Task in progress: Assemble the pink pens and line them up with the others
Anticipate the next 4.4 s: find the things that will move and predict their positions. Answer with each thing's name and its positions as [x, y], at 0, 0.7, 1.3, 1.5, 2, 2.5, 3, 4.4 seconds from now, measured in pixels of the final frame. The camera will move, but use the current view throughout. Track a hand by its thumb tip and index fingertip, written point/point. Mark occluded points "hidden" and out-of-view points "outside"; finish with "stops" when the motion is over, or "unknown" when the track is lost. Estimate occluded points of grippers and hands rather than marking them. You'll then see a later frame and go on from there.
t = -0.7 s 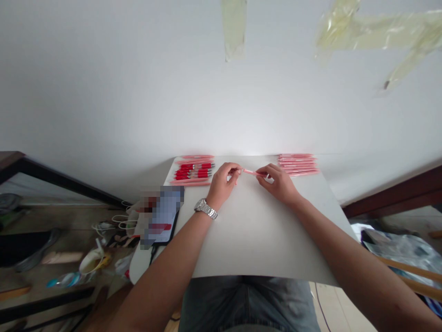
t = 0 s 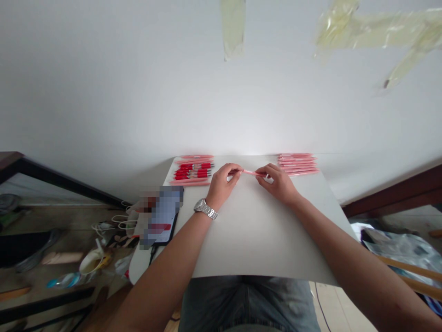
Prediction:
pink pen barrel: [253, 173] [254, 175] [254, 174] [256, 171] [261, 167] stops

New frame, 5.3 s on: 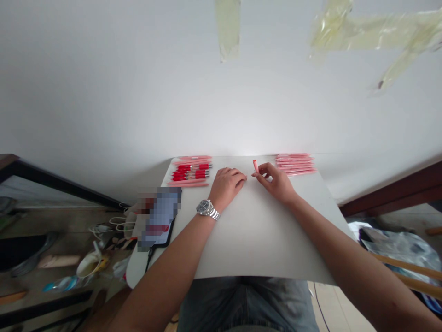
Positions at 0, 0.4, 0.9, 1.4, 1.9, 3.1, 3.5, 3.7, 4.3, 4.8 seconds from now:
left hand: [244, 181]/[247, 181] [239, 178]/[246, 176] [233, 173]/[236, 169] [233, 169]/[233, 168] [233, 168]/[235, 169] [235, 168]/[234, 166] [238, 170]/[237, 169] [239, 171]/[239, 171] stops

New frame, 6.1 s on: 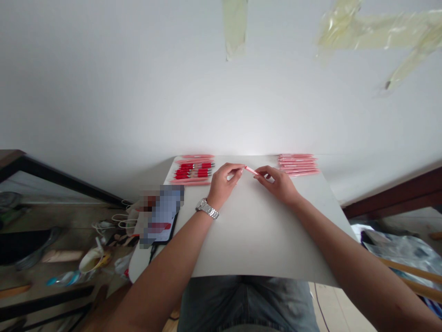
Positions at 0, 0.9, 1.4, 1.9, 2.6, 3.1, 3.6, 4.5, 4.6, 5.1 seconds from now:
pink pen barrel: [254, 172] [262, 165] [263, 167] [263, 166] [263, 171] [264, 169] [263, 171] [266, 166] stops
white ink refill: hidden hidden [228, 179] [228, 179] [228, 171] [228, 172] [227, 172] [229, 167] stops
left hand: [242, 171]/[246, 167] [241, 170]/[244, 168] [227, 164]/[230, 163] [227, 169]/[228, 166] [229, 174]/[226, 175] [228, 174]/[225, 177] [226, 174]/[225, 177] [229, 168]/[228, 168] stops
right hand: [258, 177]/[256, 174] [260, 172]/[263, 170] [259, 173]/[263, 172] [261, 174]/[265, 157] [263, 172]/[263, 164] [264, 170]/[265, 162] [263, 172]/[264, 165] [265, 168]/[266, 164] stops

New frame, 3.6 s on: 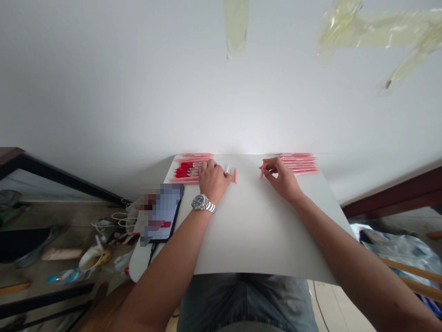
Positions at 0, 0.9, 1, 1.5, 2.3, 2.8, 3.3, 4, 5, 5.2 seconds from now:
pink pen barrel: [263, 170] [266, 165] [266, 165] [266, 166] [266, 166] [265, 169] [275, 160] [271, 163] [266, 164] [266, 166]
left hand: [226, 173]/[225, 176] [229, 167]/[228, 167] [229, 166]/[228, 167] [230, 165]/[227, 165] [233, 163]/[229, 164] stops
right hand: [264, 171]/[264, 164] [266, 167]/[267, 163] [266, 167]/[267, 162] [265, 167]/[267, 163] [266, 168]/[269, 162] [265, 169]/[268, 165] [277, 162]/[282, 158] [272, 165]/[278, 160] [265, 168]/[268, 163] [264, 170]/[269, 165]

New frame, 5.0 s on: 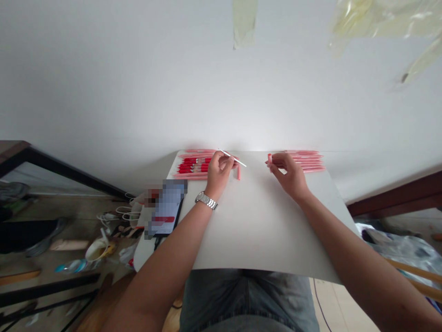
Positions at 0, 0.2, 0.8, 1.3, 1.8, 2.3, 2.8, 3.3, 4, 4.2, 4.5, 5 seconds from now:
pink pen barrel: [270, 160] [270, 163] [267, 163] [274, 161] [265, 168] stops
white ink refill: [233, 159] [233, 158] [236, 158] [236, 159] [237, 158] [249, 167] [239, 159] [245, 163] [249, 166] stops
left hand: [236, 157]/[230, 160] [236, 156]/[229, 160] [234, 156]/[231, 159] [235, 157]/[232, 160] [235, 157]/[232, 158] [253, 171]/[248, 169] [238, 159]/[234, 160] [246, 163]/[246, 164] [248, 165]/[251, 165] stops
right hand: [269, 165]/[272, 160] [268, 167]/[273, 162] [267, 168]/[268, 163] [272, 163]/[276, 160] [264, 170]/[262, 168] [263, 172]/[258, 168] [265, 170]/[261, 167] [263, 172]/[259, 168] stops

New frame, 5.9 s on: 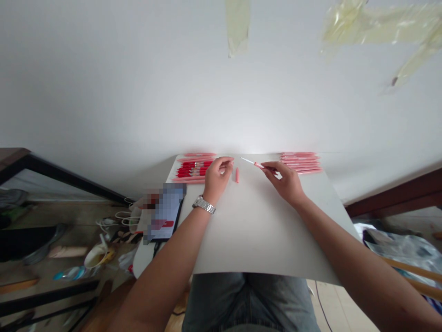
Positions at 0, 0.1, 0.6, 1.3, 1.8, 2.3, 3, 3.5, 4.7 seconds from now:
small metal spring: hidden hidden hidden hidden hidden [233, 170] [232, 163] [233, 160] [240, 165]
left hand: [234, 163]/[234, 161] [233, 166]/[235, 162] [232, 171]/[233, 166] [232, 172]/[234, 168] [232, 172]/[233, 170] [232, 173]/[236, 172] [235, 164]/[232, 162] [233, 161]/[230, 161] [241, 166]/[238, 166]

